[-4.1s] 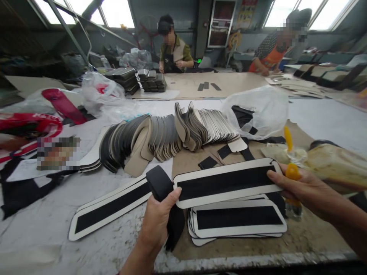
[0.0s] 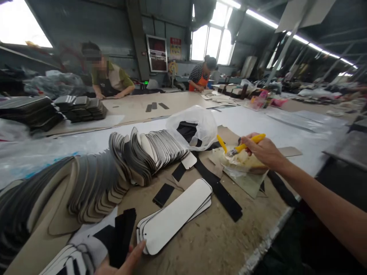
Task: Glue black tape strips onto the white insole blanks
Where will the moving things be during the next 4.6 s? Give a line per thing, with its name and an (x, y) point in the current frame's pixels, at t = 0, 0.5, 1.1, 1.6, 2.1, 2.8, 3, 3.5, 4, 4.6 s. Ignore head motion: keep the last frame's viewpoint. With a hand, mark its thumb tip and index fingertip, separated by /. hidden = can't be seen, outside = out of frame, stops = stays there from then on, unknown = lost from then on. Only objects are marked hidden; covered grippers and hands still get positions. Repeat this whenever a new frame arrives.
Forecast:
yellow-handled glue brush: (248, 143) (233, 145) (253, 151) (177, 214) (199, 198) (204, 201) (197, 209) (201, 203) (219, 197) (233, 202)
bundle of black tape strips: hidden hidden (129, 238) (124, 255) (125, 249) (123, 250) (124, 252) (125, 251) (119, 254) (123, 257)
white insole blank: (177, 215) (177, 215) (181, 211) (177, 215) (175, 218) (174, 218) (174, 218) (174, 218) (173, 227) (179, 228)
right hand: (241, 136)/(243, 143) (229, 144)/(231, 147) (248, 146)/(250, 149) (178, 202)/(179, 208) (196, 193)/(200, 196) (200, 198)/(200, 199) (192, 208)/(191, 209) (198, 201)/(200, 201) (214, 196)/(214, 196) (226, 198)/(226, 198)

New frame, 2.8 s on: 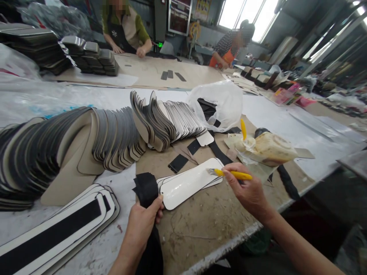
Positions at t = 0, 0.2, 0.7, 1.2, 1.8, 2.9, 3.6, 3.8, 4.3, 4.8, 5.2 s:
yellow-handled glue brush: (231, 174) (223, 180) (224, 176) (248, 174) (259, 181) (217, 222) (173, 192) (171, 191) (169, 192) (226, 177) (220, 177)
bundle of black tape strips: (147, 197) (147, 199) (148, 198) (144, 200) (148, 202) (163, 251) (138, 215) (138, 213) (142, 205) (145, 199) (146, 198)
white insole blank: (193, 183) (194, 183) (194, 183) (193, 189) (198, 191) (185, 209) (189, 197) (189, 196) (193, 195) stops
black tape strip: hidden hidden hidden hidden hidden (199, 209) (190, 199) (190, 196) (191, 197) (194, 193) (192, 193)
left hand: (165, 194)/(161, 205) (164, 194)/(162, 206) (164, 196)/(163, 208) (162, 200)/(159, 214) (165, 201)/(160, 213) (186, 252)/(187, 258) (157, 206)/(154, 211) (155, 206)/(153, 214) (160, 200)/(157, 209) (163, 200)/(157, 219) (166, 198)/(159, 218)
right hand: (227, 171)/(225, 172) (218, 178)/(216, 178) (222, 173)/(222, 175) (244, 172)/(242, 172) (253, 176)/(251, 177) (205, 195)/(203, 197) (169, 201)/(177, 200) (166, 199)/(173, 198) (166, 199)/(170, 198) (218, 180)/(223, 184) (217, 179)/(222, 181)

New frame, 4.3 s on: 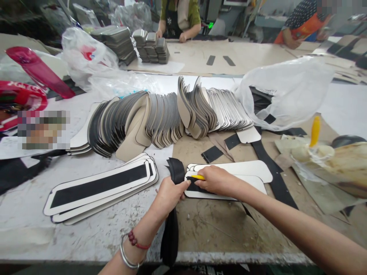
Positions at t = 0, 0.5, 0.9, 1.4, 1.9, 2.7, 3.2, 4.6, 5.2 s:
yellow-handled glue brush: (199, 177) (269, 184) (260, 182) (257, 180) (265, 179) (290, 186) (296, 193) (292, 202) (278, 198)
bundle of black tape strips: (175, 180) (179, 176) (179, 175) (180, 174) (180, 175) (177, 176) hidden (163, 196) (157, 192)
white insole blank: (225, 189) (226, 187) (223, 186) (222, 186) (222, 186) (224, 189) (220, 191) (221, 191) (213, 189)
black tape strip: (221, 189) (224, 187) (219, 187) (218, 186) (219, 187) (220, 189) (217, 189) (220, 190) (212, 188)
left hand: (191, 181)/(187, 188) (194, 182)/(186, 196) stops
right hand: (196, 183)/(200, 183) (257, 184)/(263, 191) (255, 183)/(261, 186) (254, 181)/(258, 185) (261, 180)/(268, 184) (272, 185)/(284, 193) (278, 187)/(289, 200) (272, 187)/(267, 194) (257, 183)/(262, 192)

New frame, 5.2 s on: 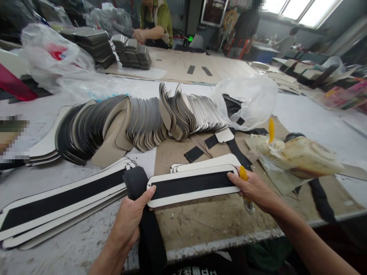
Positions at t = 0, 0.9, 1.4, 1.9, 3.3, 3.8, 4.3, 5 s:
yellow-handled glue brush: (245, 184) (240, 182) (221, 174) (233, 161) (252, 163) (238, 180) (225, 189) (213, 179)
bundle of black tape strips: (138, 194) (132, 200) (21, 243) hidden (172, 173) (165, 178) stops
white insole blank: (194, 185) (191, 181) (123, 176) (73, 187) stops
black tape strip: (194, 185) (191, 181) (123, 176) (73, 187) stops
white insole blank: (206, 163) (206, 163) (206, 163) (206, 163) (207, 172) (200, 178) stops
left hand: (159, 186)/(154, 186) (153, 191)/(150, 193) (57, 215)/(54, 220) unknown
right hand: (228, 174)/(234, 182) (224, 168)/(233, 178) (204, 158)/(206, 170) (241, 142)/(228, 156) (248, 158)/(248, 163) (230, 175)/(229, 177) (220, 185)/(219, 186) (212, 171)/(213, 174)

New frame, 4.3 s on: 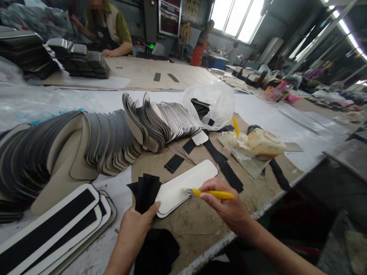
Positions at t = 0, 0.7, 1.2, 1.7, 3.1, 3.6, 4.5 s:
yellow-handled glue brush: (209, 194) (197, 186) (226, 172) (249, 170) (203, 162) (165, 181) (162, 185)
bundle of black tape strips: (146, 199) (144, 202) (144, 202) hidden (121, 244) (131, 213) (144, 200)
black tape strip: hidden hidden hidden hidden (209, 196) (184, 188) (187, 188)
right hand: (204, 192)/(204, 192) (195, 179)/(196, 182) (224, 169)/(224, 172) (245, 163)/(239, 168) (187, 170)/(195, 175) (161, 192)/(167, 193) (162, 192)/(165, 192)

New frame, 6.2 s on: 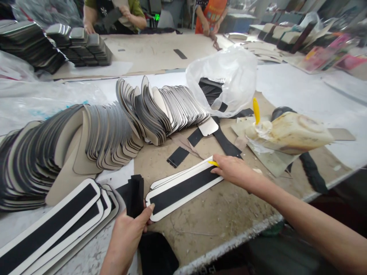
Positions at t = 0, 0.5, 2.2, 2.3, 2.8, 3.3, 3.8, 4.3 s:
yellow-handled glue brush: (214, 163) (235, 163) (250, 171) (253, 172) (257, 174) (255, 185) (248, 183) (222, 191)
bundle of black tape strips: (134, 200) (118, 213) (123, 219) (123, 219) (125, 220) (131, 232) (119, 238) (96, 264)
white insole blank: (184, 190) (178, 197) (188, 206) (190, 206) (194, 204) (195, 207) (189, 199) (168, 205)
black tape strip: (184, 190) (179, 196) (188, 205) (189, 205) (194, 203) (195, 206) (189, 199) (168, 205)
left hand: (155, 202)/(149, 209) (144, 212)/(135, 218) (152, 223)/(144, 218) (151, 223)/(144, 215) (156, 224)/(145, 221) (155, 229)/(149, 212) (140, 224)/(140, 224) (110, 238)/(115, 228)
right hand: (214, 170)/(216, 165) (225, 164)/(231, 171) (233, 171)/(246, 180) (232, 173)/(247, 181) (234, 172)/(252, 179) (238, 171)/(241, 177) (225, 171)/(237, 178) (206, 175)/(211, 179)

